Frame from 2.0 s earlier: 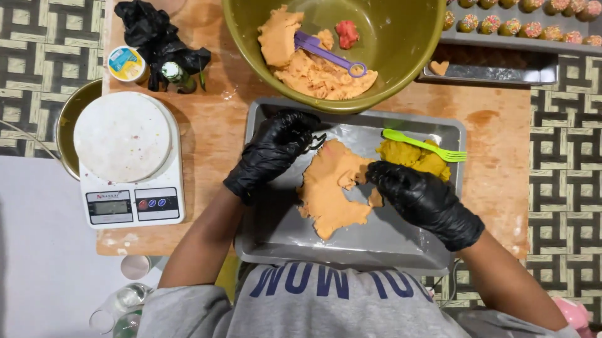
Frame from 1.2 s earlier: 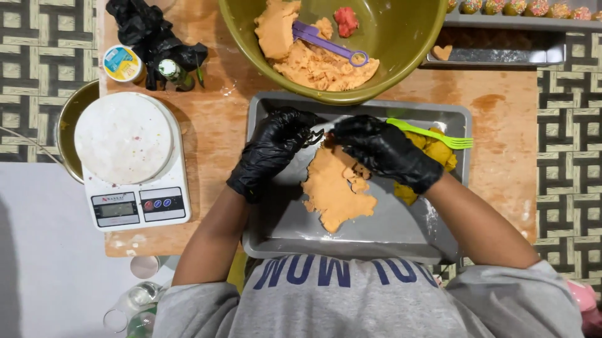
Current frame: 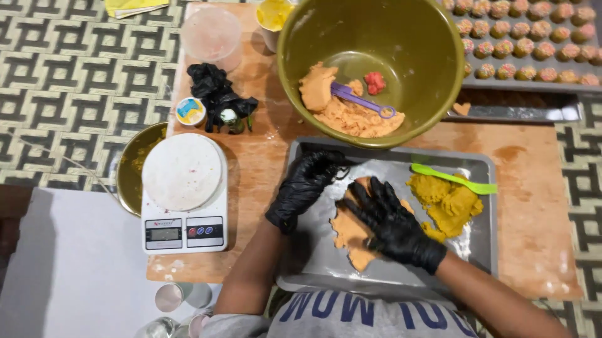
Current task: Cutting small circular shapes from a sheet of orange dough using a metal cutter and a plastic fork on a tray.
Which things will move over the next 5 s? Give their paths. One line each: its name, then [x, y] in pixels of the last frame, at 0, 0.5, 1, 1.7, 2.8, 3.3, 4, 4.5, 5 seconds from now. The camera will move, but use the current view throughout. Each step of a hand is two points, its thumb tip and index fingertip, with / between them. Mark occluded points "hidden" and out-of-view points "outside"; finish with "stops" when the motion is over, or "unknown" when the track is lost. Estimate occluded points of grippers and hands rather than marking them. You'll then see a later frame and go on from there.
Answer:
green plastic fork: [453, 178] [453, 178] [453, 178] [453, 178] [453, 178] [453, 178] [453, 178] [415, 159] [414, 168]
small metal cutter: [340, 172] [339, 167] [330, 157] [335, 159] [372, 196] [374, 195] [373, 196] [373, 185] [373, 169]
flat sheet of orange dough: [356, 230] [357, 219] [353, 218] [355, 225] [377, 221] stops
left hand: [338, 163]/[339, 152] [338, 163]/[338, 150] [325, 153]/[322, 142] [333, 150]/[330, 137] [361, 184]/[364, 176] [358, 185]/[359, 176] [363, 192]/[364, 181] [383, 192]/[382, 177] [375, 177]/[381, 164]
right hand: [347, 236]/[341, 197] [360, 228]/[354, 191] [337, 236]/[331, 195] [343, 228]/[330, 182] [421, 210]/[426, 192] [409, 221]/[388, 199] [400, 193]/[400, 174] [434, 168]/[428, 153] [426, 169]/[414, 160]

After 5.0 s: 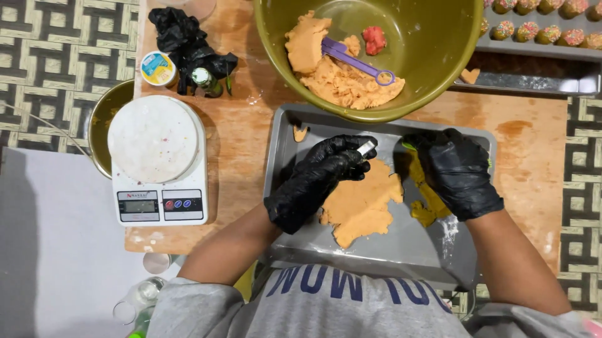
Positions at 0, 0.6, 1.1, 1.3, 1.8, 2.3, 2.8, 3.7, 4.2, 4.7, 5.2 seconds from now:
green plastic fork: [410, 146] [500, 195] [420, 216] [410, 214] [418, 219] [420, 225] [415, 234] [444, 185] [421, 220] [399, 219] [451, 200]
small metal cutter: [365, 148] [372, 154] [379, 164] [374, 167] [383, 171] [385, 170] [383, 177] [363, 152] [370, 157] [373, 171] [370, 160]
left hand: [366, 158]/[375, 142] [359, 152]/[378, 136] [376, 165]/[390, 153] [375, 174]/[386, 159] [378, 171]/[390, 158] [382, 176]/[389, 154] [378, 186]/[386, 155] [350, 153]/[354, 134] [371, 176]/[365, 136] [374, 186]/[365, 151] [371, 179]/[368, 141]
right hand: [423, 148]/[412, 136] [474, 177]/[483, 169] [417, 223]/[421, 204] [407, 238]/[407, 216] [416, 243]/[415, 223] [425, 249]/[419, 239] [406, 205]/[404, 193] [431, 190]/[428, 184] [425, 216]/[424, 201] [414, 239]/[409, 219] [446, 218]/[447, 211]

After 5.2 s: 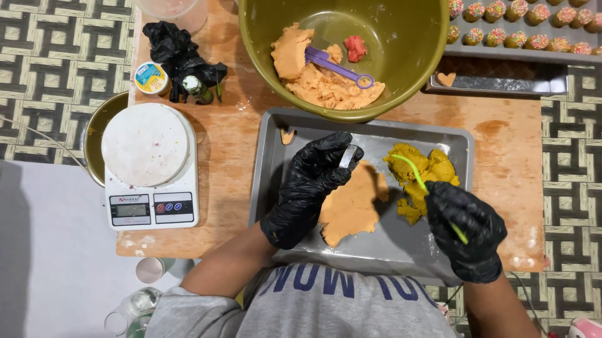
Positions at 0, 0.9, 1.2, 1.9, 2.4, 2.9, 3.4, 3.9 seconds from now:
green plastic fork: [429, 193] [422, 208] [428, 194] [386, 197] [390, 200] [391, 195] [400, 201] [393, 204]
small metal cutter: [349, 157] [355, 166] [349, 166] [339, 151] [344, 162] [347, 166] [343, 166] [353, 173]
left hand: [350, 173]/[346, 139] [358, 178]/[347, 137] [361, 183]/[351, 139] [331, 146]/[328, 146] [314, 159]/[313, 156] [302, 185]/[303, 180] [339, 172]/[343, 163] [343, 192]/[352, 182]
right hand: [425, 211]/[426, 203] [450, 186]/[452, 181] [439, 194]/[440, 192] [395, 213]/[392, 204] [397, 218]/[397, 207] [401, 216]/[398, 203] [397, 222]/[393, 211] [398, 219]/[396, 210]

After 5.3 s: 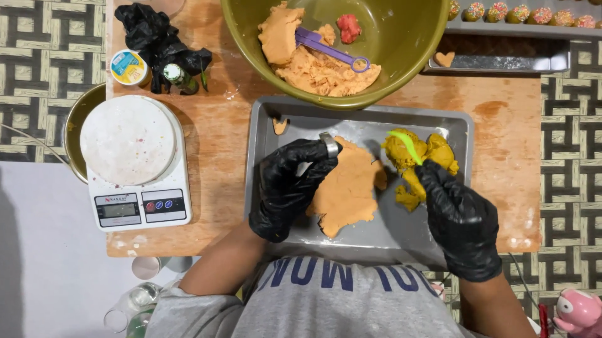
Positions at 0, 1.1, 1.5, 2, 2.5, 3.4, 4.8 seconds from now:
green plastic fork: [419, 161] [407, 156] stops
small metal cutter: [330, 145] [338, 174] [338, 179] [339, 177] stops
left hand: [332, 160]/[329, 150] [337, 165]/[328, 160] [338, 186]/[319, 180] [329, 210]/[329, 179] [331, 211]/[331, 168] [336, 212]/[337, 177] [334, 200]/[327, 155]
right hand: [434, 187]/[419, 172] [349, 185]/[354, 160] [339, 183]/[342, 163] [343, 182]/[340, 165] [352, 176]/[348, 166] [345, 178]/[342, 162] [346, 181]/[343, 152]

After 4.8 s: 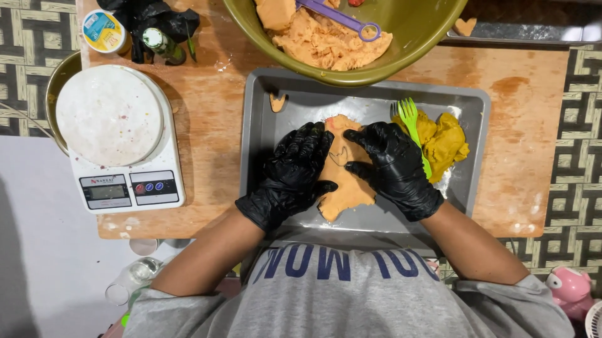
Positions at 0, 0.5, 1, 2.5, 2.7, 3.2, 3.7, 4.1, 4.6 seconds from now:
right hand: [348, 163]/[346, 132] [353, 158]/[349, 131] [351, 178]/[357, 165] [341, 158]/[344, 134] [341, 160]/[343, 144] [333, 164]/[344, 156] [340, 175]/[344, 160] [338, 169]/[347, 162] [338, 165]/[351, 160]

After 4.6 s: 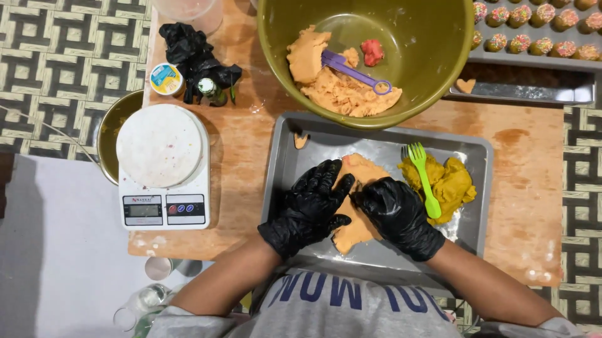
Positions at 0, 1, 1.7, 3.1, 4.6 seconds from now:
left hand: [349, 217]/[348, 176] [354, 226]/[354, 180] [359, 220]/[358, 173] [346, 216]/[345, 168] [338, 202]/[335, 167]
right hand: [351, 198]/[363, 194] [347, 199]/[362, 192] [357, 187]/[369, 171] [355, 200]/[356, 183] [356, 192]/[353, 173]

